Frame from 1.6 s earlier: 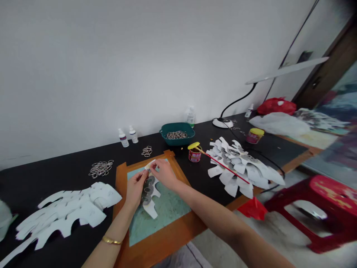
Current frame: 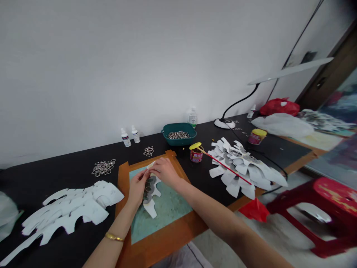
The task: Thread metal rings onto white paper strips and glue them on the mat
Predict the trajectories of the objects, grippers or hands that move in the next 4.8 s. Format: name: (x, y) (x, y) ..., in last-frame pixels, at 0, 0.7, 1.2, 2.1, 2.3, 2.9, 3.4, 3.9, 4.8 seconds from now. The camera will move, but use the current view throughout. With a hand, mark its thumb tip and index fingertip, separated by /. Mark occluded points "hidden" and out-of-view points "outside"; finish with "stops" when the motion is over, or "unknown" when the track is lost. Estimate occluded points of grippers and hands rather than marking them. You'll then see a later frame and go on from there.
white notched paper strip with metal rings: (150, 191) (149, 191) (150, 191) (151, 193) (151, 192) (151, 191) (153, 188) (152, 180) (155, 180)
left hand: (152, 171)/(151, 170) (152, 171)/(152, 171) (154, 172)/(153, 171) (153, 172)/(152, 174) (153, 172)/(153, 174) (154, 174)/(152, 175) (152, 170)/(150, 173) (141, 172)/(140, 170) (148, 170)/(148, 171)
right hand: (149, 172)/(149, 173) (150, 168)/(151, 168) (152, 171)/(153, 172) (152, 171)/(153, 171) (152, 172)/(152, 169) (152, 171)/(156, 175) (156, 158)/(157, 155) (149, 166)/(149, 166) (149, 168)/(151, 172)

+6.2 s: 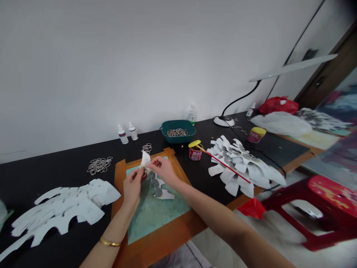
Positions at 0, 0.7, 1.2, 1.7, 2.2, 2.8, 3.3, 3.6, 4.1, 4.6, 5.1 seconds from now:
white notched paper strip with metal rings: (155, 180) (152, 175) (152, 174) (152, 171) (137, 172) (150, 173) (153, 172) (155, 174) (152, 174) (152, 181) (149, 172)
left hand: (144, 168)/(145, 169) (144, 169)/(145, 169) (144, 168)/(145, 169) (148, 168)/(148, 167) (136, 165)/(135, 167) (144, 167)/(143, 173) (151, 171)/(148, 167) (149, 169)/(149, 169) (145, 166)/(144, 167) (144, 170)/(141, 169) (144, 169)/(144, 169)
right hand: (147, 165)/(151, 168) (146, 171)/(145, 173) (147, 171)/(145, 173) (149, 169)/(149, 172) (159, 157)/(158, 159) (144, 171)/(145, 173) (148, 168)/(150, 172) (148, 167)/(153, 171) (149, 159)/(146, 166) (155, 156)/(161, 167) (142, 170)/(146, 173)

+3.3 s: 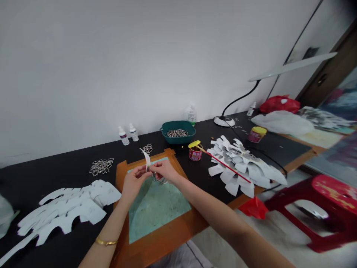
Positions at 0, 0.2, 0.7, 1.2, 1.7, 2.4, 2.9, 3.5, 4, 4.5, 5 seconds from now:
white notched paper strip with metal rings: (153, 172) (155, 174) (152, 174) (152, 181) (150, 173) (151, 172) (151, 171) (152, 172) (151, 178) stops
left hand: (151, 171)/(148, 168) (149, 170)/(150, 170) (145, 166)/(144, 168) (144, 170)/(141, 170) (144, 169)/(144, 170) (147, 170)/(149, 170) (147, 170)/(146, 169) (147, 169)/(147, 170) (144, 168)/(144, 171) stops
right hand: (149, 169)/(150, 172) (148, 168)/(153, 171) (149, 159)/(147, 166) (155, 157)/(161, 167) (143, 170)/(146, 174) (147, 170)/(152, 172) (143, 170)/(150, 173) (148, 172)/(152, 177) (143, 173)/(149, 179) (142, 174)/(150, 178) (147, 173)/(148, 176)

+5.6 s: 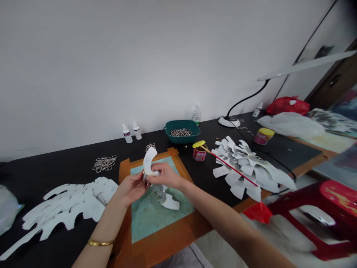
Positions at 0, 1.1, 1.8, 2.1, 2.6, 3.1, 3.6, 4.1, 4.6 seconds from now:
white notched paper strip with metal rings: (157, 185) (156, 177) (157, 177) (158, 180) (156, 181) (159, 176) (156, 187) (149, 174) (151, 165)
left hand: (147, 171)/(145, 169) (148, 167)/(147, 168) (152, 168)/(151, 171) (151, 168)/(148, 173) (149, 167)/(146, 170) (154, 169)/(153, 171) (156, 171)/(154, 174) (152, 171)/(149, 169) (147, 169)/(145, 169)
right hand: (147, 178)/(153, 180) (150, 163)/(150, 167) (153, 165)/(149, 161) (151, 164)/(153, 159) (151, 166)/(152, 153) (153, 165)/(155, 150) (151, 166)/(158, 147) (153, 163)/(159, 148) (151, 167)/(161, 146)

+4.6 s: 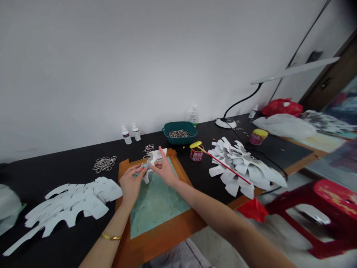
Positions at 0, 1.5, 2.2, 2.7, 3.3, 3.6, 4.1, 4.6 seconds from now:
white notched paper strip with metal rings: (150, 165) (145, 172) (144, 172) (144, 176) (146, 173) (146, 175) (149, 173) (155, 163)
left hand: (146, 168)/(144, 168) (146, 168)/(135, 168) (145, 168)/(134, 170) unknown
right hand: (149, 166)/(159, 147) (154, 161)/(160, 149) (143, 172)/(144, 169) (149, 163)/(149, 157) (152, 164)/(161, 145) (152, 165)/(163, 145) (149, 169)/(159, 153) (156, 161)/(169, 148)

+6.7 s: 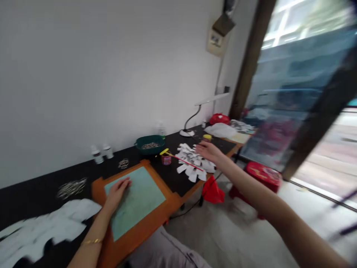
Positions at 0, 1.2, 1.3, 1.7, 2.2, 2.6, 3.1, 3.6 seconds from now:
plain white notched paper strip: hidden hidden hidden hidden (82, 236) (143, 207) stops
left hand: (130, 179)/(132, 179) outside/(92, 256) outside/(79, 251) (24, 260)/(19, 259) (87, 218)/(86, 226) (134, 192)/(134, 185) (41, 252)/(47, 237) (142, 179)/(144, 163)

